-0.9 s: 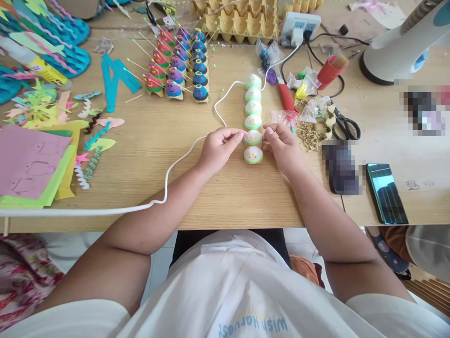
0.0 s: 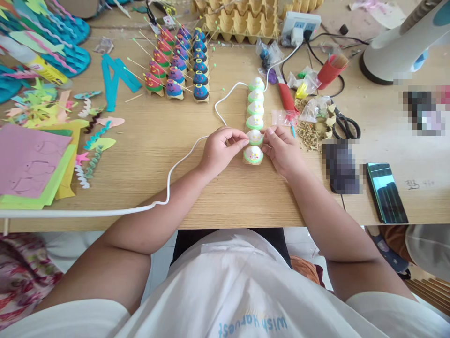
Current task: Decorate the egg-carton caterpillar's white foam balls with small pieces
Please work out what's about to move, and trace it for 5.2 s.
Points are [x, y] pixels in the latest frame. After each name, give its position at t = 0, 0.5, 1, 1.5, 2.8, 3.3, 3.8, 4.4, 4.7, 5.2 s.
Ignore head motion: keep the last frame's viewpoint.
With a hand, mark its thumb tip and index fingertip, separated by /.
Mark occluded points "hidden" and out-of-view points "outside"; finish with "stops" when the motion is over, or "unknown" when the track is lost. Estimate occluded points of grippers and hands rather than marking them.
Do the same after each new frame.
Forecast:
left hand: [247, 141]/[246, 140] [248, 142]/[246, 139] [251, 140]/[244, 141] [251, 141]/[243, 139] [258, 151]/[255, 144] [252, 147]/[252, 146] [242, 129]/[246, 131] [247, 136]/[245, 138] [242, 129]/[243, 139] [244, 129]/[242, 137]
right hand: [265, 125]/[265, 135] [262, 127]/[263, 137] [260, 128]/[262, 137] [261, 128]/[262, 137] [255, 141]/[257, 152] [255, 142]/[256, 152] [264, 129]/[266, 140] [275, 120]/[270, 142] [266, 131]/[267, 142] [267, 128]/[264, 140]

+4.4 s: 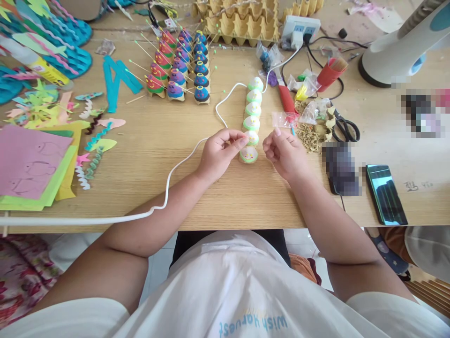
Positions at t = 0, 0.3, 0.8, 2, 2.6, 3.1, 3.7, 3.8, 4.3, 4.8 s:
left hand: [248, 138]/[246, 139] [242, 131]/[243, 141] [245, 130]/[243, 138] [243, 130]/[243, 146] [251, 136]/[247, 151] [257, 143]/[248, 157] [242, 130]/[244, 150] [238, 125]/[240, 144] [238, 119]/[241, 138] [240, 121]/[242, 138]
right hand: [275, 122]/[271, 144] [267, 133]/[267, 144] [267, 130]/[265, 142] [271, 130]/[267, 152] [251, 150]/[249, 147] [247, 153]/[247, 154] [258, 144]/[257, 147] [262, 138]/[260, 143] [257, 143]/[259, 144] [256, 141]/[259, 144]

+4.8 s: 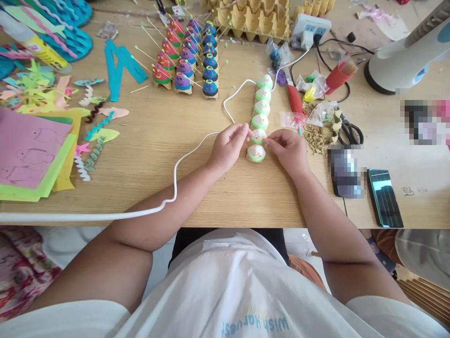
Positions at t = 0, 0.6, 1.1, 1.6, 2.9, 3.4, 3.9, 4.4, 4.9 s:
left hand: [252, 119]/[251, 136] [250, 119]/[250, 137] [250, 122]/[250, 137] [252, 128]/[252, 137] [267, 147]/[264, 148] [268, 153]/[270, 143] [268, 151]/[271, 146] [265, 150]/[272, 143] [267, 152]/[264, 150]
right hand: [264, 140]/[267, 143] [266, 136]/[269, 141] [288, 122]/[281, 144] [286, 127]/[286, 149] [271, 145]/[269, 152] [270, 147]/[264, 155] [272, 143]/[265, 153] [273, 140]/[264, 152] [265, 146]/[261, 157]

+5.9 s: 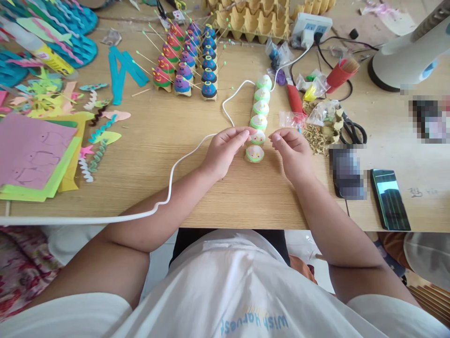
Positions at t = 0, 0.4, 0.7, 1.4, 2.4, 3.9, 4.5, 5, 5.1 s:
egg-carton caterpillar with white and green foam balls: [259, 119] [259, 119] [263, 123] [267, 121] [253, 126] stops
left hand: [250, 129]/[254, 132] [248, 132]/[246, 135] [251, 135]/[249, 139] [249, 125]/[244, 134] [254, 133]/[247, 136] [251, 132]/[247, 134] [252, 128]/[251, 131] [251, 130]/[251, 128] [250, 131]/[248, 127]
right hand: [272, 133]/[272, 141] [272, 131]/[273, 142] [278, 126]/[278, 139] [285, 125]/[282, 140] [269, 134]/[271, 146] stops

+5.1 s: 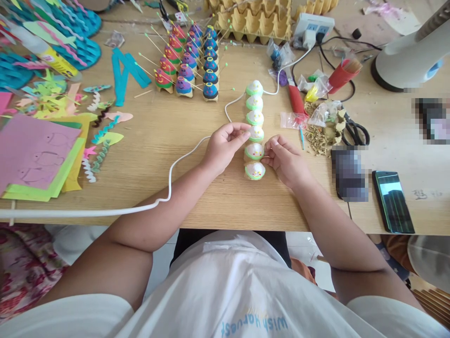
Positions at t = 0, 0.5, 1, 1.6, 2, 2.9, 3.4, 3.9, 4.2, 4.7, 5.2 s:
left hand: [252, 132]/[249, 128] [251, 133]/[247, 132] [251, 134]/[247, 132] [244, 129]/[244, 130] [244, 133]/[240, 127] [239, 139]/[240, 129] [248, 139]/[247, 132] [254, 143]/[254, 136] [261, 149]/[261, 143] [263, 152]/[265, 148] [262, 148]/[261, 147]
right hand: [269, 136]/[271, 148] [266, 137]/[268, 149] [265, 137]/[268, 149] [267, 136]/[270, 148] [274, 132]/[274, 145] [261, 143]/[266, 151] [280, 130]/[278, 152] [268, 142]/[273, 148] [271, 139]/[272, 151] [269, 143]/[267, 159] [288, 132]/[264, 154]

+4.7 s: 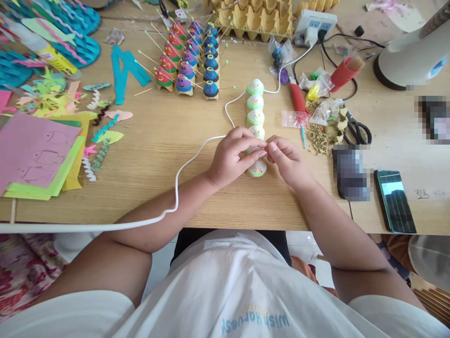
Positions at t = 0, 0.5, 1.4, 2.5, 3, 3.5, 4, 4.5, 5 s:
left hand: [264, 151]/[266, 147] [263, 147]/[262, 146] [262, 145]/[260, 145] [264, 151]/[264, 148] [259, 138]/[259, 139] [255, 131]/[253, 133] [254, 129]/[247, 134] [252, 124]/[248, 134] [254, 126]/[250, 133]
right hand: [271, 141]/[268, 158] [289, 130]/[265, 153] [304, 117]/[288, 136] [266, 147]/[266, 153] [285, 124]/[284, 145] [274, 137]/[277, 145] [278, 134]/[280, 143] [280, 128]/[276, 142] [280, 135]/[282, 144]

